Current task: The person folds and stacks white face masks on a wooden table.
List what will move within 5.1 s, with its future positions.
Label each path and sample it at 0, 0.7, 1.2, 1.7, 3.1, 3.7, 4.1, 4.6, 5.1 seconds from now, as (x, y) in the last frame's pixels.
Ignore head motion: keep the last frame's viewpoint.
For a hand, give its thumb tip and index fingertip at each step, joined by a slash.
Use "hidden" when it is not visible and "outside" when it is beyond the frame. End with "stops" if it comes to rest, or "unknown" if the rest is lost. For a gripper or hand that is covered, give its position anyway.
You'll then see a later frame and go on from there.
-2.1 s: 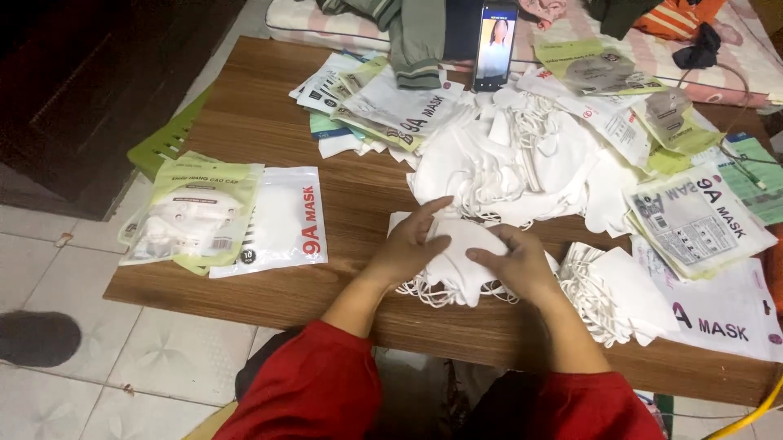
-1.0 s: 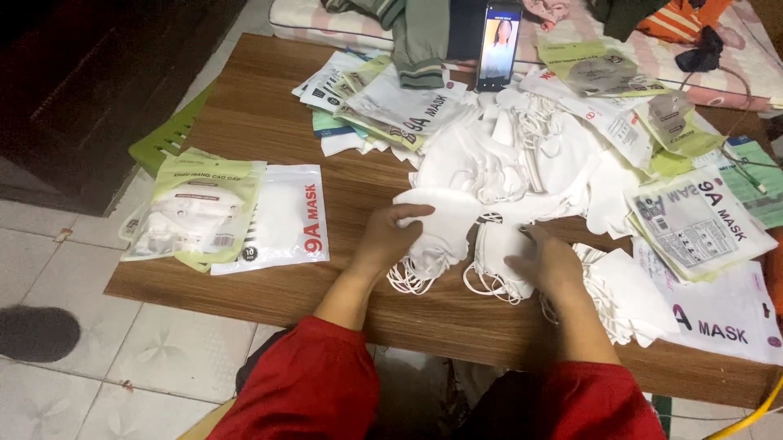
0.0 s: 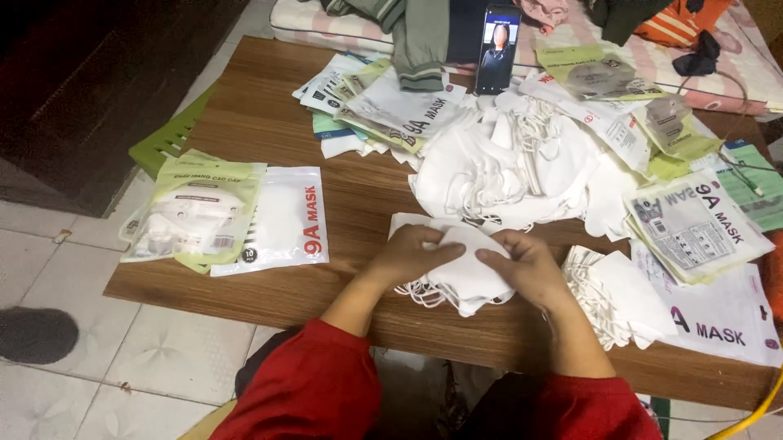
stack of white face masks: (443, 260) (443, 243) (439, 241) (444, 262) (450, 249) (442, 260) (447, 261) (450, 248) (451, 247)
white folded face mask: hidden (504, 259) (525, 224) (470, 260) hidden hidden hidden hidden hidden
white folded face mask: hidden hidden (503, 270) hidden (507, 262) (475, 259) (467, 260) hidden hidden
left hand: (468, 254)/(459, 252) (435, 225)/(437, 227) (427, 225)/(425, 228) (453, 233)/(451, 248) (445, 226)/(444, 229) (447, 232)/(450, 240) (464, 246)/(458, 245) (443, 229)/(444, 226) (445, 232)/(445, 229)
right hand: (477, 255)/(476, 250) (502, 265)/(523, 239) (549, 219)/(558, 212) (483, 248)/(488, 242) (505, 254)/(516, 244) (482, 259)/(485, 236) (465, 264)/(474, 238) (510, 261)/(517, 241) (511, 262)/(521, 242)

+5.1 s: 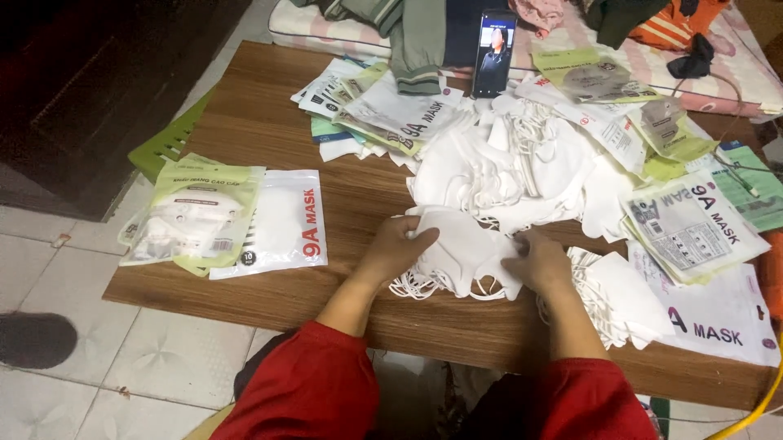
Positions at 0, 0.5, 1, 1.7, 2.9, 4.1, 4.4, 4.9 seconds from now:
stack of white face masks: (448, 248) (435, 243) (443, 261) (441, 253) (451, 269) (458, 244) stops
white folded face mask: (503, 263) (509, 237) (463, 258) hidden hidden hidden hidden hidden
left hand: (442, 233)/(442, 231) (432, 228)/(432, 225) (459, 242)/(454, 243) (427, 232)/(416, 199) (414, 188)/(437, 196) (438, 224)/(443, 217) (436, 221)/(442, 219) (442, 227)/(448, 222)
right hand: (508, 263)/(518, 243) (527, 229)/(536, 211) (470, 253)/(480, 230) (471, 277)/(466, 220) (458, 303)/(452, 285) (499, 244)/(494, 222) (502, 247)/(509, 213) (492, 246)/(495, 228)

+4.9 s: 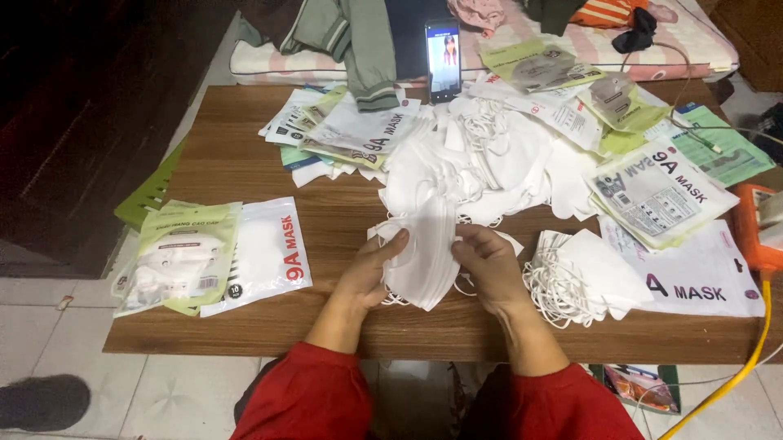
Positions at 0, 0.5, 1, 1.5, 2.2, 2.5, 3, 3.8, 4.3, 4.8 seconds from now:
right hand: (452, 246)/(453, 228) (449, 251)/(450, 225) (453, 249)/(451, 227) (454, 241)/(463, 207) (449, 255)/(451, 231) (449, 249)/(451, 222) (454, 250)/(453, 231) (451, 250)/(453, 231) (451, 244)/(455, 218) (454, 249)/(456, 231)

